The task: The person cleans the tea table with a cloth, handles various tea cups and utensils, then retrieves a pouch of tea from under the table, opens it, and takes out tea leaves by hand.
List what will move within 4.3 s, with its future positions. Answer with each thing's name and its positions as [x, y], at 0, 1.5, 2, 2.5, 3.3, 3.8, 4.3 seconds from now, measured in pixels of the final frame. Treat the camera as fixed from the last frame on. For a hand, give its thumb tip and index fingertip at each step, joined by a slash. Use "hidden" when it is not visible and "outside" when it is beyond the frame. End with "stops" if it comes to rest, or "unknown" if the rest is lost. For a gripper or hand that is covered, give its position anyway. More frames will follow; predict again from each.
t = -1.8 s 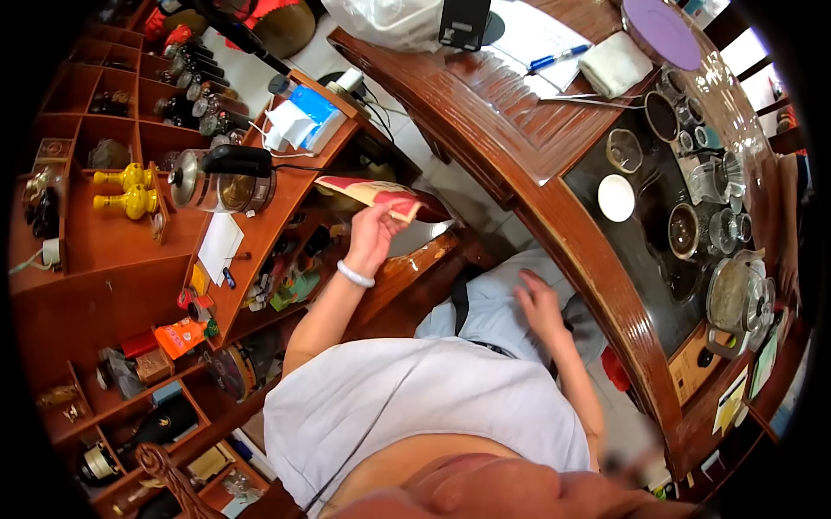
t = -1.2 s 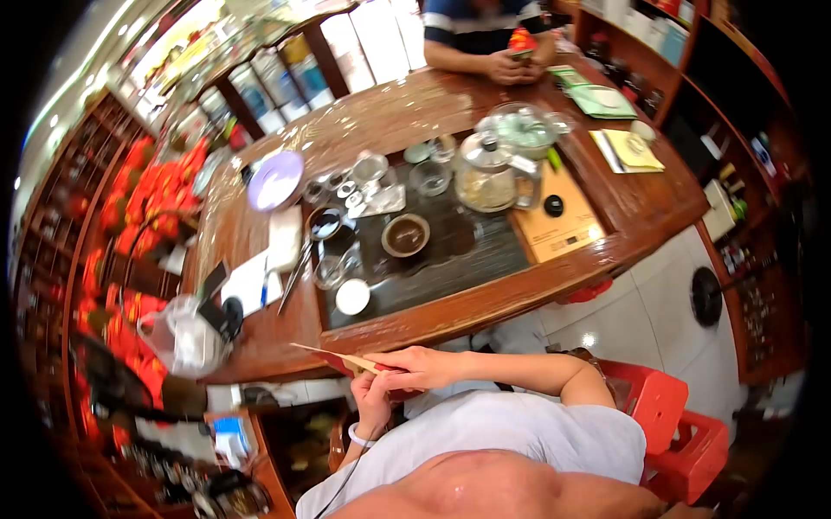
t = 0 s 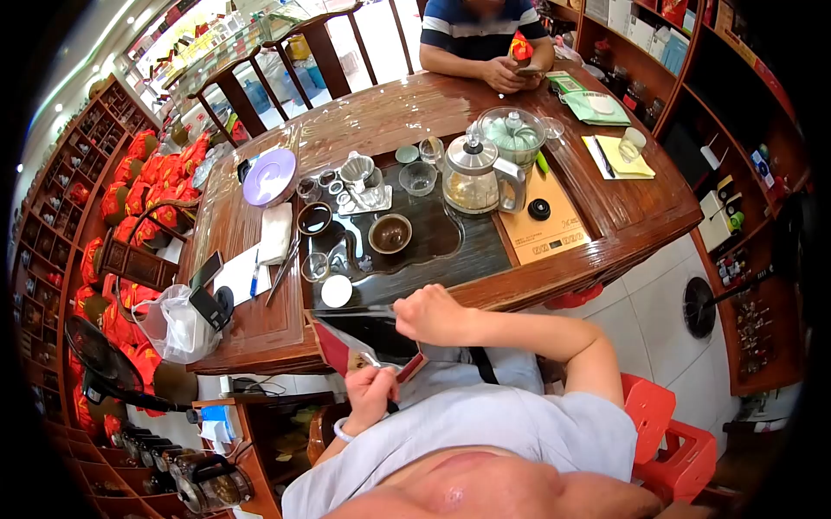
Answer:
red and gold tea pouch: [361, 350] [394, 352] [399, 351] [390, 347] [377, 332] stops
left hand: [389, 367]/[393, 391] [435, 384]/[434, 378] [452, 377]/[451, 369] [440, 369]/[439, 363] [412, 356]/[404, 354] [410, 351]/[402, 349] [404, 345]/[397, 345]
right hand: [403, 315]/[411, 310] [417, 353]/[416, 352] [420, 350]/[414, 348] [421, 351]/[415, 349] [426, 333]/[413, 323] [421, 324]/[417, 314] [421, 317]/[412, 307]

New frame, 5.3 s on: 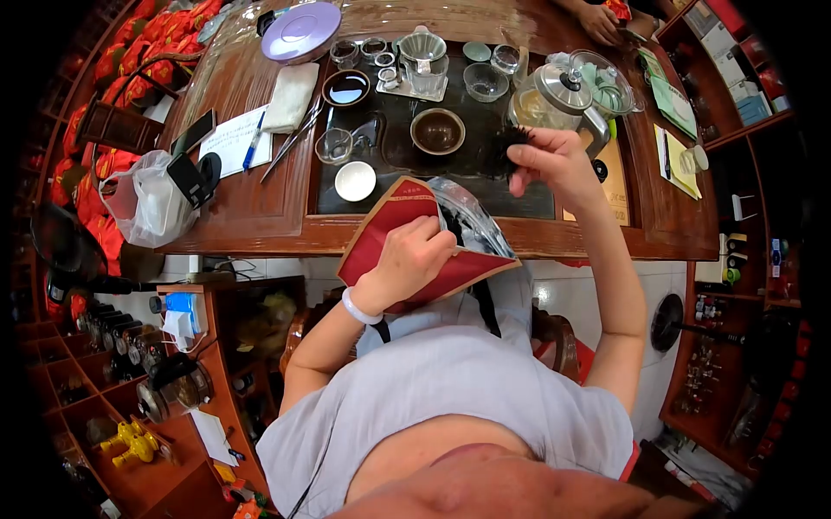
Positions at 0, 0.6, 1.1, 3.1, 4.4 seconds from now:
red and gold tea pouch: [422, 247] [414, 228] [386, 225] [396, 236] [389, 223]
bunch of dark tea leaves: [506, 148] [496, 69] [479, 81] [464, 93] [464, 93]
left hand: [449, 250]/[443, 249] [436, 241]/[432, 241] [407, 246]/[403, 244] [393, 246]/[393, 241] [389, 240]/[390, 232]
right hand: [513, 156]/[503, 151] [502, 63]/[498, 66] [478, 72]/[484, 69] [459, 53]/[459, 53] [447, 61]/[449, 58]

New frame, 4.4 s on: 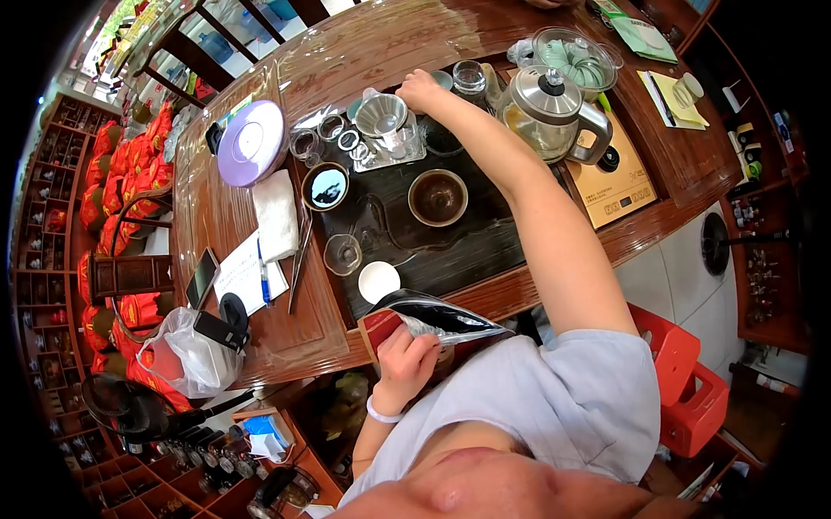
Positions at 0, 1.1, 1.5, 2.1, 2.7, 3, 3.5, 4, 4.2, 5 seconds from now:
red and gold tea pouch: [428, 331] [431, 335] [430, 342] [431, 347] [447, 365] [451, 377] [447, 385] [432, 394] [429, 395] [439, 410]
left hand: [435, 345]/[433, 341] [435, 347]/[433, 344] [433, 349]/[432, 349] [432, 351]/[429, 353] [441, 358]/[435, 358] [442, 382]/[434, 366] [445, 367]/[441, 366] [443, 381]/[439, 381] [399, 388]/[392, 389] [414, 407]/[409, 407]
right hand: [409, 107]/[409, 101] [448, 120]/[440, 121] [481, 156]/[479, 156] [456, 132]/[451, 127] [499, 299]/[501, 289] [494, 355]/[491, 342] [493, 354]/[492, 350] [480, 361]/[475, 360] [477, 360]/[470, 355] [460, 375]/[450, 373]

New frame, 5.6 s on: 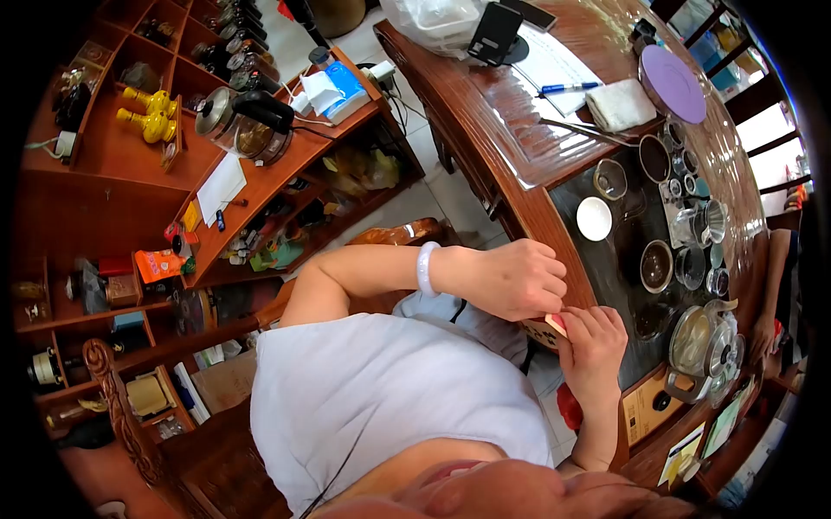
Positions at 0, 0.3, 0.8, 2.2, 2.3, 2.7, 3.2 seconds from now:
red and gold tea pouch: [545, 328] [534, 307] [491, 232] hidden hidden hidden hidden
left hand: [542, 313]/[540, 305] [494, 272]/[505, 272] [454, 206]/[465, 196] [352, 165]/[351, 164] [358, 163]/[358, 164] [405, 191]/[406, 191] [487, 256]/[489, 244]
right hand: [568, 331]/[569, 318] [586, 358]/[590, 349] [572, 307]/[578, 295] [530, 243]/[528, 224] [530, 241]/[528, 224] [532, 242]/[532, 223] [591, 299]/[599, 293]

